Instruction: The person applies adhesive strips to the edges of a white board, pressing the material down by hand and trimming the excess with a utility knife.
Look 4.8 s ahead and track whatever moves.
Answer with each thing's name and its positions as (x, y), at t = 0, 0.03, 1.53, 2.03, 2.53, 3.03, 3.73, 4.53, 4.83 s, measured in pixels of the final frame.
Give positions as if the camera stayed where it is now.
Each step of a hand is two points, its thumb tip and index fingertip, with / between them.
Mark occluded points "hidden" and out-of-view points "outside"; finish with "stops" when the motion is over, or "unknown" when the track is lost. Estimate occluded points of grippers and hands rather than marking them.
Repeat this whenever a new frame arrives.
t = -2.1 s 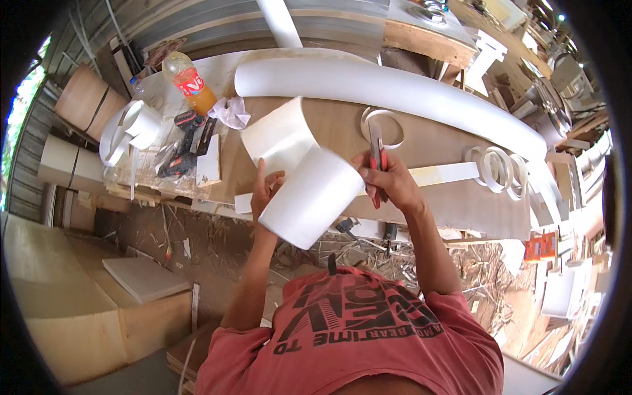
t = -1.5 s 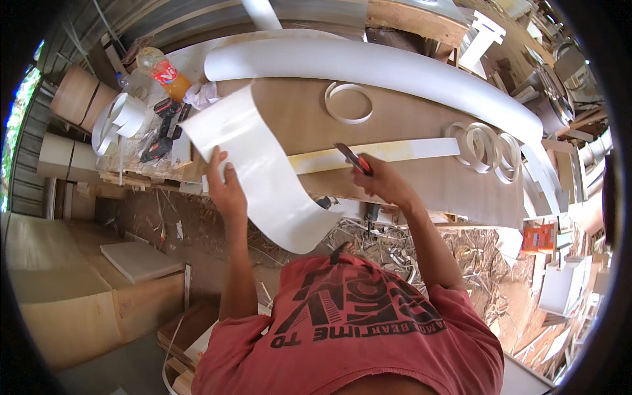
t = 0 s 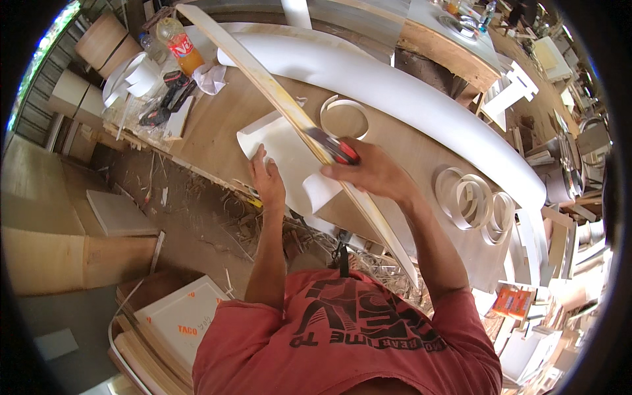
red and black utility knife: (336, 147) (330, 144) (343, 195) (349, 202) (336, 193) (326, 189) (339, 192) (333, 192) (332, 194)
wide white laminate sheet: (286, 161) (288, 163) (286, 186) (288, 189) (288, 179) (284, 177) (277, 171) (279, 176) (278, 177)
long white board with yellow glue stain: (314, 136) (314, 138) (336, 191) (347, 199) (347, 199) (343, 195) (332, 185) stops
left hand: (270, 163)/(261, 145) (272, 164)/(262, 147) (285, 175)/(268, 158) (284, 176)/(265, 160) (307, 201)/(303, 193) (345, 227)/(333, 207) (353, 226)/(335, 203) stops
right hand: (325, 169)/(337, 154) (321, 166)/(333, 154) (345, 208)/(356, 196) (351, 215)/(359, 201) (341, 211)/(342, 191) (332, 210)/(328, 188) (342, 201)/(350, 188) (338, 203)/(344, 189) (337, 205)/(345, 189)

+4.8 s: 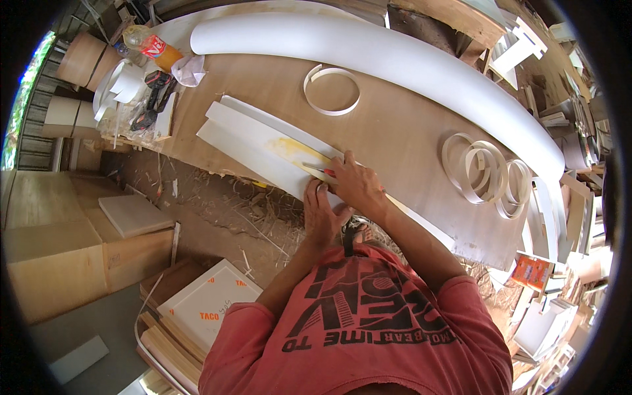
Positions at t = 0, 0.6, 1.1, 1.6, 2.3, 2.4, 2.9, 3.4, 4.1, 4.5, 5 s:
red and black utility knife: (326, 172) (392, 183) (377, 200) (378, 198) (380, 200) (380, 199) (387, 200) (261, 107) (232, 103) (272, 124) (343, 162)
wide white laminate sheet: (269, 160) (278, 167) stops
right hand: (332, 183)/(339, 165) (388, 198)/(394, 175) (380, 215)/(385, 190) (380, 214)/(386, 194) (379, 210)/(385, 190) (379, 210)/(385, 190) (389, 213)/(392, 192) (263, 113)/(267, 107) (240, 106)/(240, 106) (285, 126)/(287, 124) (355, 167)/(355, 163)

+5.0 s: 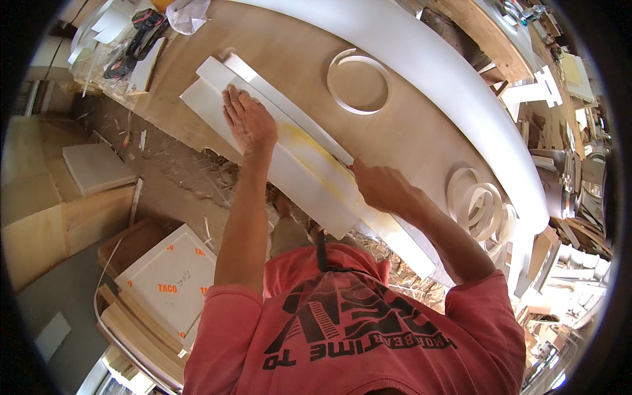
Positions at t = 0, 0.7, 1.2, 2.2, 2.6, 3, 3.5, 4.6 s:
red and black utility knife: (350, 168) (400, 203) (292, 109) (395, 203) (383, 196) (387, 201) (383, 198) (394, 207)
narrow curling white edging strip: (298, 113) (298, 113) (298, 113) (298, 113) (302, 119) (318, 122) (356, 150) (311, 132)
left hand: (254, 100)/(243, 92) (255, 101)/(241, 90) (260, 104)/(245, 90) (254, 94)/(235, 87) (259, 70)/(246, 68) (296, 48)/(306, 65) (352, 74)/(351, 123) (218, 70)/(207, 46)
right hand: (362, 177)/(363, 172) (406, 216)/(410, 210) (301, 120)/(303, 110) (390, 222)/(398, 212) (375, 218)/(385, 211) (378, 216)/(387, 211) (377, 212)/(385, 207) (384, 221)/(387, 215)

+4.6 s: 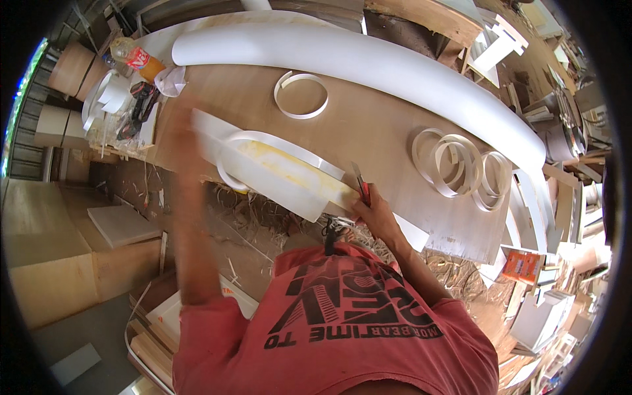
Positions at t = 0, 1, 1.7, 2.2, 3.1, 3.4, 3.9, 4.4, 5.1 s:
red and black utility knife: (362, 188) (327, 174) (380, 199) (382, 164) (383, 76) (433, 98) (348, 199) (337, 202) (354, 183)
wide white laminate sheet: (261, 180) (261, 180) (261, 180) (261, 180) (261, 180) (261, 180) (236, 177) (233, 169) (249, 151)
long white board with yellow glue stain: (308, 178) (308, 178) (308, 178) (308, 178) (308, 178) (308, 178) (290, 182) (291, 179) (307, 155)
narrow curling white edging strip: (262, 141) (262, 141) (262, 141) (263, 159) (362, 95) (406, 119) (402, 125) stops
left hand: (185, 116)/(175, 102) (303, 182)/(297, 159) (308, 180)/(300, 156) (299, 182)/(291, 165) (297, 176)/(290, 163) (296, 171)/(293, 161) (272, 179)/(269, 167) (246, 167)/(246, 159) (279, 174)/(265, 160)
right hand: (356, 202)/(360, 198) (336, 178)/(341, 176) (389, 207)/(388, 200) (273, 149)/(271, 137) (373, 91)/(382, 87) (430, 112)/(434, 106) (348, 217)/(353, 191) (340, 217)/(343, 194) (352, 206)/(356, 175)

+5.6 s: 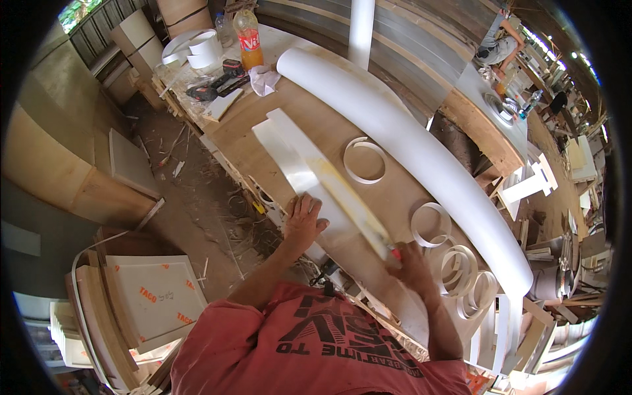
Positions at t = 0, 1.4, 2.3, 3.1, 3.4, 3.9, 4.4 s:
red and black utility knife: (393, 250) (363, 261) (359, 261) (353, 248) (357, 256) (358, 258) (312, 141)
wide white laminate sheet: (306, 185) (315, 199) (313, 200) (299, 194) stops
long white board with yellow glue stain: (349, 200) (341, 216) (340, 216) (332, 206) (325, 200) stops
left hand: (326, 223)/(321, 200) (339, 249)/(324, 220) (339, 249)/(321, 217) (296, 174)/(292, 168) (295, 150)/(287, 137) (296, 153)/(287, 140) (299, 153)/(291, 142)
right hand: (391, 269)/(399, 247) (361, 274)/(373, 258) (356, 272)/(370, 255) (353, 261)/(364, 243) (354, 264)/(365, 246) (354, 267)/(365, 248) (311, 145)/(316, 143)

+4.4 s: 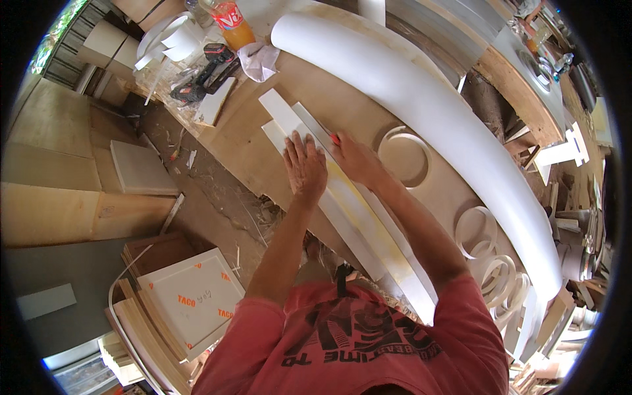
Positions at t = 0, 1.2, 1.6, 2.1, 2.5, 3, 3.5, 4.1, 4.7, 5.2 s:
red and black utility knife: (334, 138) (376, 208) (413, 266) (386, 214) (356, 177) (349, 168) (377, 209) (425, 255) (347, 146) (465, 207)
narrow curling white edging strip: hidden (361, 186) (361, 186) (361, 186) (361, 186) (361, 186) (361, 186) (361, 186) (330, 144) (454, 227)
right hand: (334, 145)/(340, 140) (383, 217)/(387, 213) (419, 274)/(423, 270) (387, 222)/(392, 219) (362, 190)/(367, 191) (353, 174)/(358, 169) (382, 213)/(385, 208) (417, 260)/(424, 254) (337, 141)/(337, 139) (437, 223)/(433, 225)

